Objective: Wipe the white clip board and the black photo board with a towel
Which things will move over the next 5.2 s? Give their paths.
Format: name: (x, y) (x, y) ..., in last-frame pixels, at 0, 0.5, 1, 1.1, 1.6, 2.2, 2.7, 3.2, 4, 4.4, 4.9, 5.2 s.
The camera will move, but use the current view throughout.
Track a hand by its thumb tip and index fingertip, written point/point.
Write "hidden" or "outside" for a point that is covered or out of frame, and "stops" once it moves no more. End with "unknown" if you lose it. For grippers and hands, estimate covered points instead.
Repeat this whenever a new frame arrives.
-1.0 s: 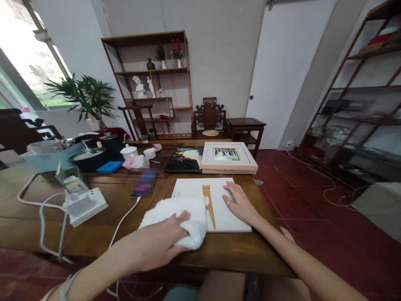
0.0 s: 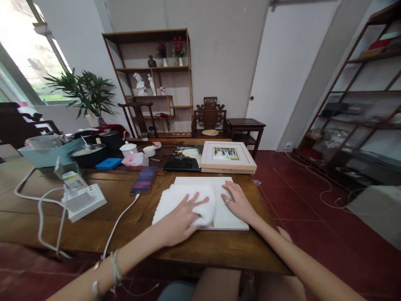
white folded towel: (187, 206) (196, 190) (199, 203) (198, 189) (201, 218) (213, 189) (204, 209) (177, 186) (168, 220) (178, 188) (169, 220) (174, 210)
left hand: (201, 226)/(204, 227) (213, 205)/(216, 203) (216, 216)/(217, 213) (217, 202)/(218, 199) (222, 241)/(219, 235) (234, 204)/(231, 199) (190, 228)/(203, 227) (176, 199)/(185, 200) (177, 248)/(180, 252) (190, 204)/(185, 207) (170, 248)/(175, 252) (187, 232)/(188, 234)
right hand: (224, 195)/(221, 188) (226, 193)/(221, 187) (229, 194)/(222, 187) (229, 193)/(222, 186) (230, 193)/(222, 186) (240, 181)/(232, 175) (233, 182)/(226, 178) (225, 189)/(220, 187) (224, 194)/(219, 187) stops

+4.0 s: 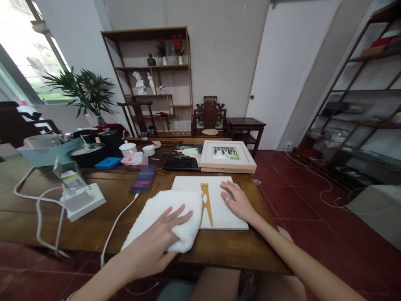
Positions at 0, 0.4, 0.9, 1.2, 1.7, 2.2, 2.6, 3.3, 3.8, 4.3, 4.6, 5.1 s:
white folded towel: (167, 219) (177, 187) (168, 219) (173, 210) (179, 191) (185, 197) (191, 197) (196, 188) (199, 227) (212, 189) (208, 234) (167, 170)
left hand: (176, 247)/(179, 251) (189, 203)/(184, 206) (168, 247)/(173, 252) (186, 231)/(186, 233) (196, 206)/(196, 205) (203, 213)/(206, 210) (211, 207)/(213, 205) (217, 197)/(216, 194) (222, 258)/(221, 249) (233, 206)/(231, 202) (228, 256)/(228, 259) (162, 191)/(177, 191)
right hand: (223, 193)/(219, 186) (224, 194)/(220, 184) (223, 195)/(220, 184) (223, 195)/(220, 185) (223, 195)/(220, 186) (222, 196)/(218, 187) (223, 194)/(218, 187) (225, 189)/(218, 185) (228, 188)/(220, 186) (241, 180)/(232, 175) (236, 180)/(227, 178) (230, 182)/(222, 183)

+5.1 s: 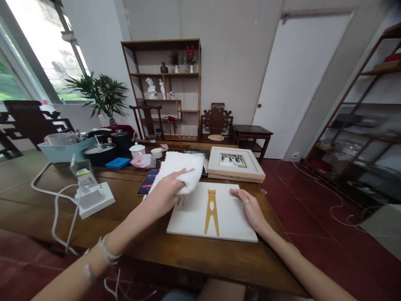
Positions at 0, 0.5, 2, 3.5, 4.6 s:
white folded towel: (178, 174) (184, 187) (180, 219) (201, 191) (209, 212)
left hand: (173, 195)/(186, 196) (193, 198)/(195, 197) (192, 241)/(190, 244) (223, 204)/(220, 201) (233, 230)/(230, 226)
right hand: (239, 191)/(231, 191) (237, 193)/(230, 194) (231, 203)/(228, 192) (232, 202)/(228, 192) (237, 198)/(232, 188)

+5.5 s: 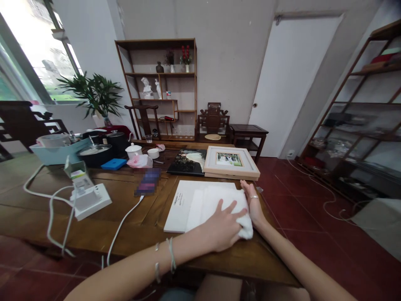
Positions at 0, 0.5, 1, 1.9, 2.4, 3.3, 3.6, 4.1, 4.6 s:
white folded towel: (219, 212) (181, 184) (180, 197) (177, 208) (177, 199) (180, 194) (173, 223) (192, 188) (194, 227)
left hand: (242, 236)/(241, 232) (170, 202)/(191, 190) (183, 215)/(190, 217) (189, 225)/(191, 229) (195, 216)/(193, 215) (198, 207)/(195, 208) (188, 251)/(183, 256) (212, 196)/(210, 194) (215, 254)/(222, 250)
right hand: (250, 186)/(239, 178) (241, 188)/(227, 186) (237, 189)/(226, 187) (225, 202)/(223, 191) stops

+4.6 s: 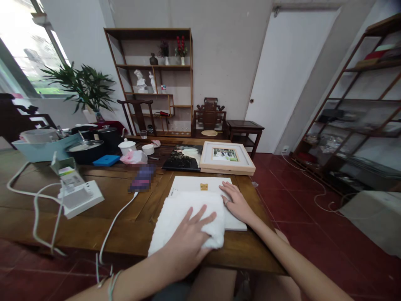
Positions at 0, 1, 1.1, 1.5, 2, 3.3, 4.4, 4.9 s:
white folded towel: (189, 222) (209, 193) (213, 196) (219, 229) (223, 231) (234, 219) (218, 194) (218, 194)
white photo board with yellow clip stand: (206, 200) (206, 200) (206, 200) (206, 200) (206, 200) (199, 200) (150, 210) (160, 149)
left hand: (210, 248)/(216, 244) (231, 209)/(229, 205) (228, 209)/(230, 206) (233, 261)/(236, 262) (211, 219)/(203, 210) (172, 196)/(159, 188) unknown
right hand: (223, 197)/(218, 187) (245, 179)/(231, 178) (246, 179)/(232, 178) (242, 185)/(237, 184) (229, 261)/(254, 219) (255, 228)/(253, 223) (176, 252)/(162, 216) (184, 164)/(185, 155)

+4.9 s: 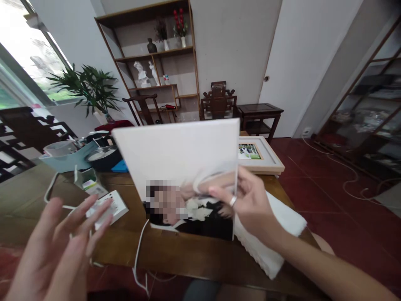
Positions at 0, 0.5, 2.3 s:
white photo board with yellow clip stand: (185, 178) (186, 175) (188, 137)
right hand: (214, 190)/(212, 176) (208, 159)/(205, 156) (210, 143)/(193, 133)

